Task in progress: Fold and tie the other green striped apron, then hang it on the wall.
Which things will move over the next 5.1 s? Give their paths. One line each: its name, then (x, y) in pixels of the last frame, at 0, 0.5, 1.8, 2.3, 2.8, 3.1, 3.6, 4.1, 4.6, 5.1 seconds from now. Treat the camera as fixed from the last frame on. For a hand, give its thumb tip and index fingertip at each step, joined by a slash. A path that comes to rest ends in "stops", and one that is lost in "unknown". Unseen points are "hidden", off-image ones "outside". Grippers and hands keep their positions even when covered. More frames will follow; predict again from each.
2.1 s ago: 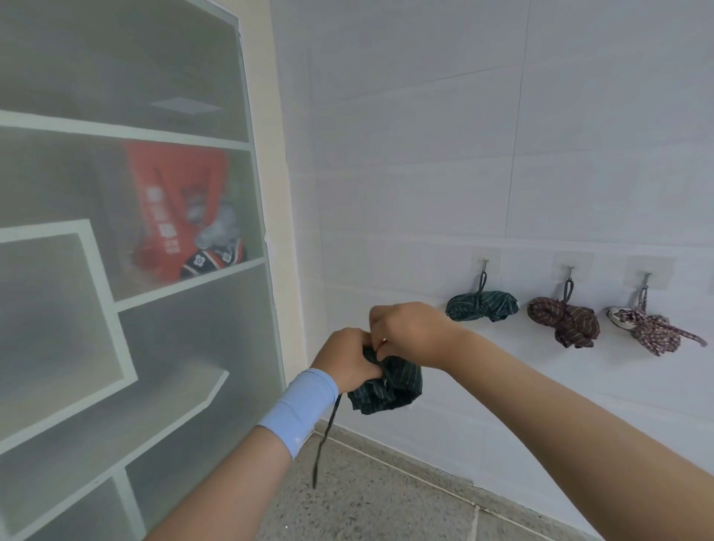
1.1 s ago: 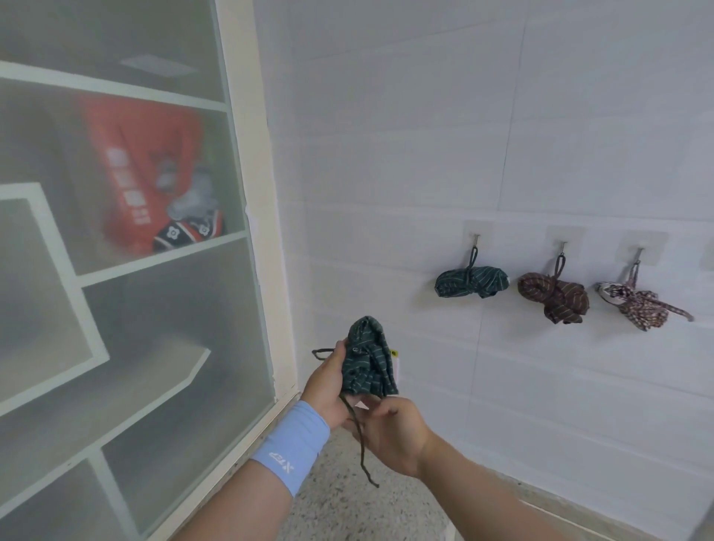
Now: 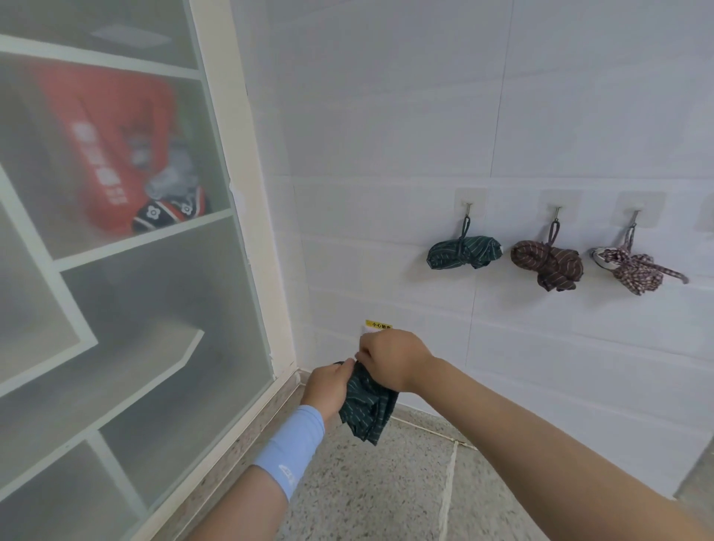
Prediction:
green striped apron: (367, 404) (352, 383) (361, 508) outside outside outside outside outside outside outside
left hand: (351, 359)/(355, 385) (325, 355)/(342, 366) (346, 493)/(355, 489) outside outside outside outside outside/(389, 533) (384, 529)/(387, 540) outside
right hand: (362, 350)/(376, 358) (353, 382)/(362, 397) (373, 486)/(369, 477) outside outside outside outside outside (393, 536)/(393, 540) (390, 539)/outside

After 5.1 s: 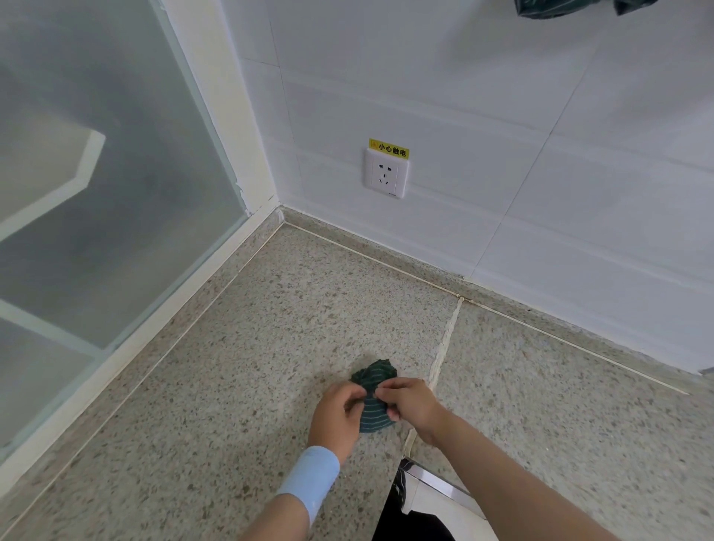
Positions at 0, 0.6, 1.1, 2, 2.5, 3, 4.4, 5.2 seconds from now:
green striped apron: (374, 397) (372, 393) (378, 393) (366, 398) (381, 411) (390, 401) (395, 397) (396, 400)
left hand: (360, 402)/(367, 395) (354, 395)/(356, 417) (361, 394)/(373, 409) (388, 420)/(386, 430) (362, 399)/(370, 374) (371, 397)/(370, 413) (386, 381)/(392, 377) (399, 371)/(394, 384)
right hand: (377, 394)/(375, 397) (392, 385)/(382, 391) (388, 381)/(388, 382) (370, 390)/(378, 396) (414, 438)/(406, 423) (399, 387)/(408, 395) (409, 376)/(409, 378) (418, 370)/(404, 371)

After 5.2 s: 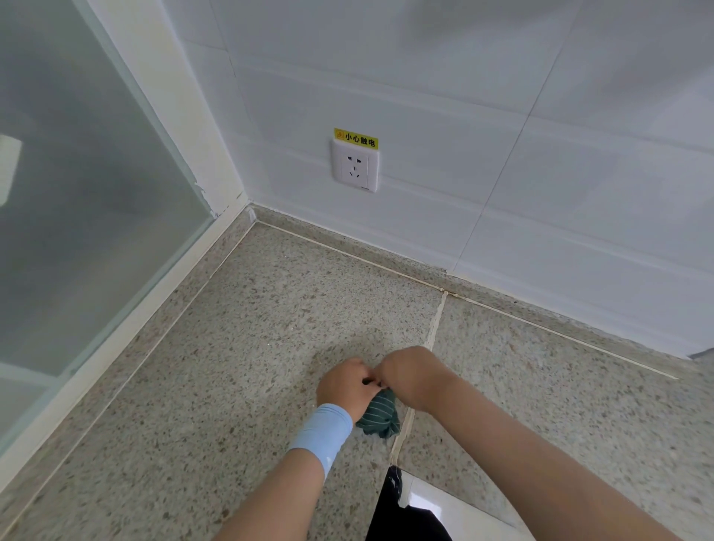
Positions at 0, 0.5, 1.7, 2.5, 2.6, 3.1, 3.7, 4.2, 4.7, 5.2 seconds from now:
green striped apron: (379, 409) (381, 411) (378, 411) (378, 407) (376, 409) (376, 408) (380, 410) (504, 407) outside outside
left hand: (381, 378)/(377, 391) (379, 391)/(380, 391) (369, 389)/(372, 404) (353, 387)/(366, 394) (347, 388)/(360, 397) (350, 385)/(361, 395) (364, 405)/(358, 369) (519, 386)/(501, 338) outside unknown
right hand: (401, 376)/(386, 378) (381, 381)/(386, 381) (387, 403)/(389, 411) (385, 385)/(398, 397) (385, 386)/(394, 396) (392, 385)/(397, 397) (374, 426)/(384, 378) (511, 383)/(517, 334) outside unknown

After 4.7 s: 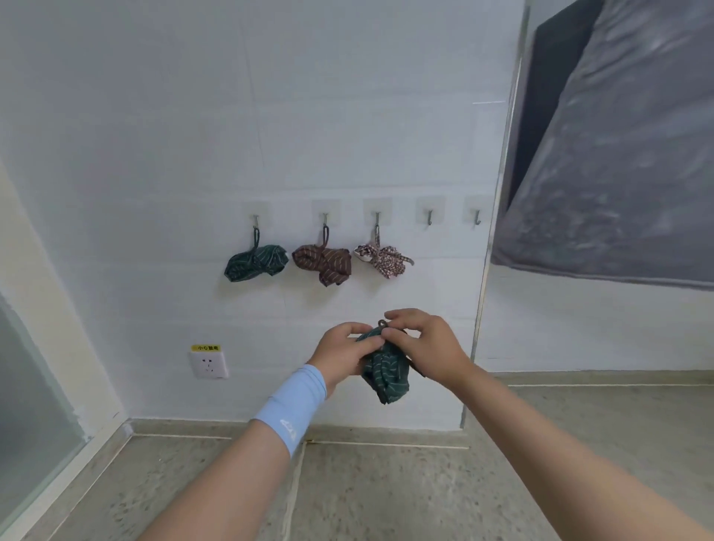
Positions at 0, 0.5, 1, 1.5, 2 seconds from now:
green striped apron: (385, 364) (464, 276) (434, 256) (424, 257) (426, 272)
left hand: (382, 339)/(375, 332) (458, 241)/(464, 235) (429, 217)/(434, 222) (426, 224)/(429, 229) (434, 257)/(429, 244)
right hand: (385, 330)/(380, 333) (463, 234)/(456, 242) (434, 218)/(434, 232) (432, 222)/(437, 241) (436, 240)/(430, 242)

